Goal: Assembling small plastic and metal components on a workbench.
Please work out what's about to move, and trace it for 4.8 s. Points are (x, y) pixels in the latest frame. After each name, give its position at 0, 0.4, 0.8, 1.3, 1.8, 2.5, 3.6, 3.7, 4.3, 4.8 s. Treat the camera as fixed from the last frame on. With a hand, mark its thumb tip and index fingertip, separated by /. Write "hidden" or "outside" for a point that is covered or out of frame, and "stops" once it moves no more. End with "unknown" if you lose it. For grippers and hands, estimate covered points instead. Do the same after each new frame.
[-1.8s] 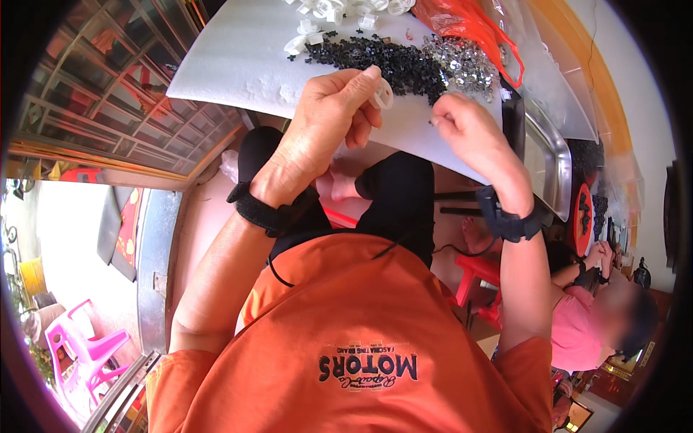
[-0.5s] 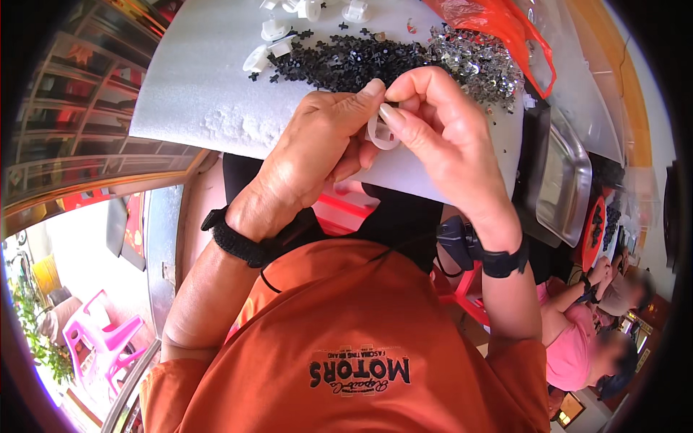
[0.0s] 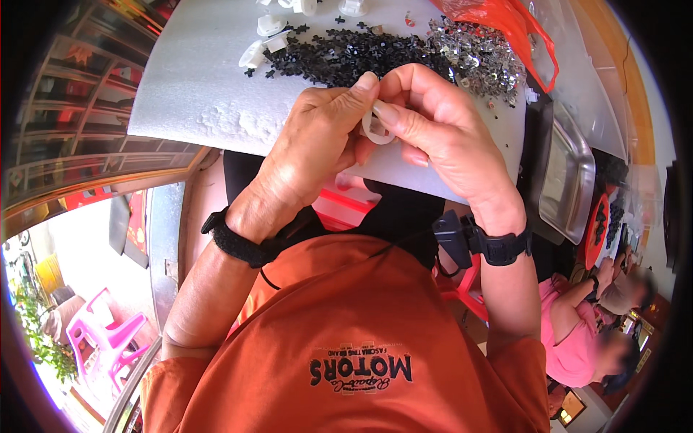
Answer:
white round plastic housing: (378, 127) (399, 137) (402, 143) (402, 144) (623, 77) hidden hidden hidden hidden hidden
small black cross-shaped piece: (392, 118) (392, 134) (398, 136) hidden hidden hidden hidden hidden hidden hidden
white round plastic housing: (352, 5) (352, 5) (352, 5) (352, 5) (352, 5) (352, 4) (423, 112) (433, 114) (428, 123) (421, 117)
small silver metal clip: hidden hidden hidden hidden hidden hidden hidden hidden (483, 123) (469, 125)
left hand: (373, 75)/(378, 135) (387, 107)/(404, 124) (390, 139)/(414, 135) (398, 133)/(410, 140) (412, 139)/(401, 126) (409, 153)/(407, 138) (411, 119)/(425, 100) (421, 120)/(432, 104) (416, 125)/(426, 96) (416, 118)/(422, 111)
right hand: (380, 107)/(381, 107) (412, 138)/(415, 151) (417, 142)/(429, 152) (415, 147)/(420, 156) (633, 124)/(628, 108) (367, 9)/outside (439, 123)/(449, 136) (448, 121)/(452, 132) (508, 107)/(500, 105) (485, 128)/(487, 122)

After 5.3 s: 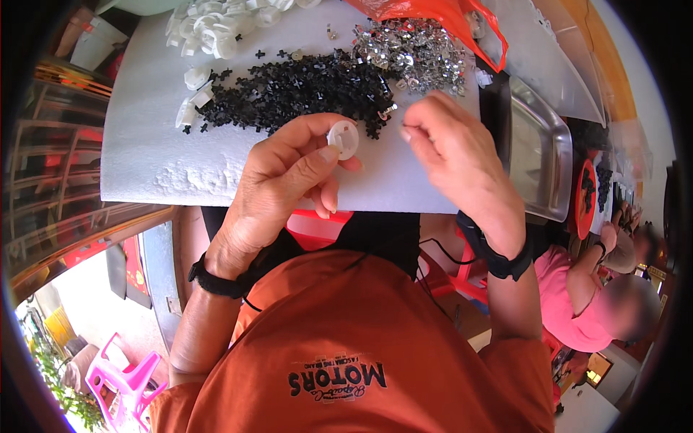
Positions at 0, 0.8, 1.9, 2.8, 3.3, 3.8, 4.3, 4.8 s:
white round plastic housing: (342, 140) (338, 146) (343, 141) (340, 140) (340, 141) (340, 147) (322, 140) (265, 134)
small silver metal clip: (397, 127) (352, 126) (346, 146) (343, 145) (342, 145) (332, 143) (322, 141) (266, 134)
left hand: (330, 143)/(346, 127) (315, 142)/(340, 135) (335, 155)/(348, 134) (335, 156)/(343, 129) (342, 163)/(343, 129) (342, 168)/(344, 135) (300, 141)/(325, 125) (234, 141)/(273, 117)
right hand: (415, 127)/(422, 127) (363, 136)/(369, 129) (362, 157)/(359, 146) (357, 152)/(358, 146) (357, 155)/(356, 147) (359, 155)/(356, 150) (410, 131)/(400, 118) (407, 141)/(396, 127)

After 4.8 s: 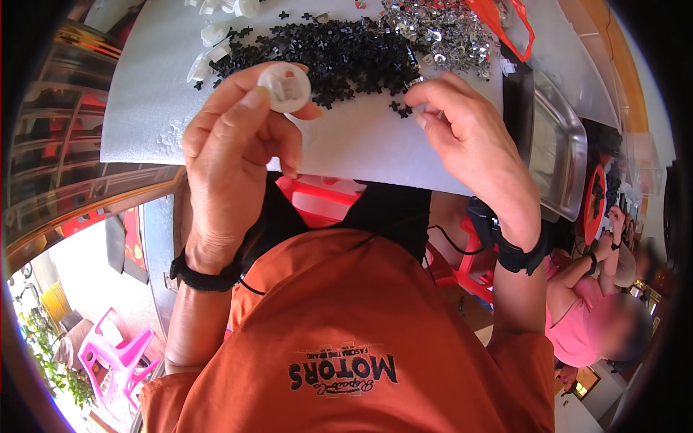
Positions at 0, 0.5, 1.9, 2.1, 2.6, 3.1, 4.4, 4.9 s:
white round plastic housing: (285, 88) (260, 82) (294, 94) (326, 103) (358, 122) (351, 119) (366, 136) (367, 135)
small silver metal clip: (285, 90) (261, 85) (296, 97) (328, 105) hidden hidden (366, 141) (369, 140)
small black cross-shaped piece: (404, 111) (401, 115) hidden hidden (373, 109) hidden (361, 131) (362, 129)
left hand: (250, 92)/(294, 73) (220, 89)/(268, 66) (260, 98)/(301, 83) (295, 98)/(333, 92) (327, 83)/(359, 130) (328, 78)/(354, 123) (349, 120)/(371, 121) (356, 133)/(380, 125)
right hand: (430, 116)/(419, 101) (417, 119)/(409, 106) (402, 127)/(404, 122) (400, 128)/(399, 121) (382, 107)/(378, 110) (363, 99)/(366, 102) (383, 126)/(397, 144) (386, 130)/(398, 138)

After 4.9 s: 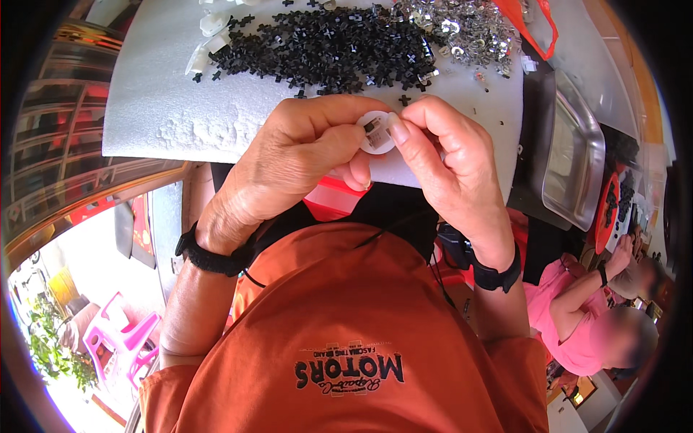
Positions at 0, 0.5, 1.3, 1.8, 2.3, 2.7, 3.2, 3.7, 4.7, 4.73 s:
white round plastic housing: (376, 132) (377, 129) (381, 135) (421, 115) (393, 129) hidden hidden hidden hidden hidden
white round plastic housing: hidden hidden hidden hidden hidden hidden hidden outside (381, 112) (387, 113)
left hand: (364, 130)/(390, 121) (360, 127)/(385, 117) (371, 129)/(388, 128) (358, 105)/(383, 110) (388, 124)/(396, 107) (377, 126)/(387, 112) (380, 129)/(394, 114) (390, 139)/(398, 120) (370, 111)/(386, 88) (376, 113)/(391, 91)
right hand: (397, 127)/(410, 136) (398, 125)/(410, 134) (397, 133)/(406, 136) (439, 112)/(450, 130) (415, 120)/(420, 138) (636, 80)/(625, 66) outside outside (413, 127)/(419, 139) (416, 126)/(422, 136)

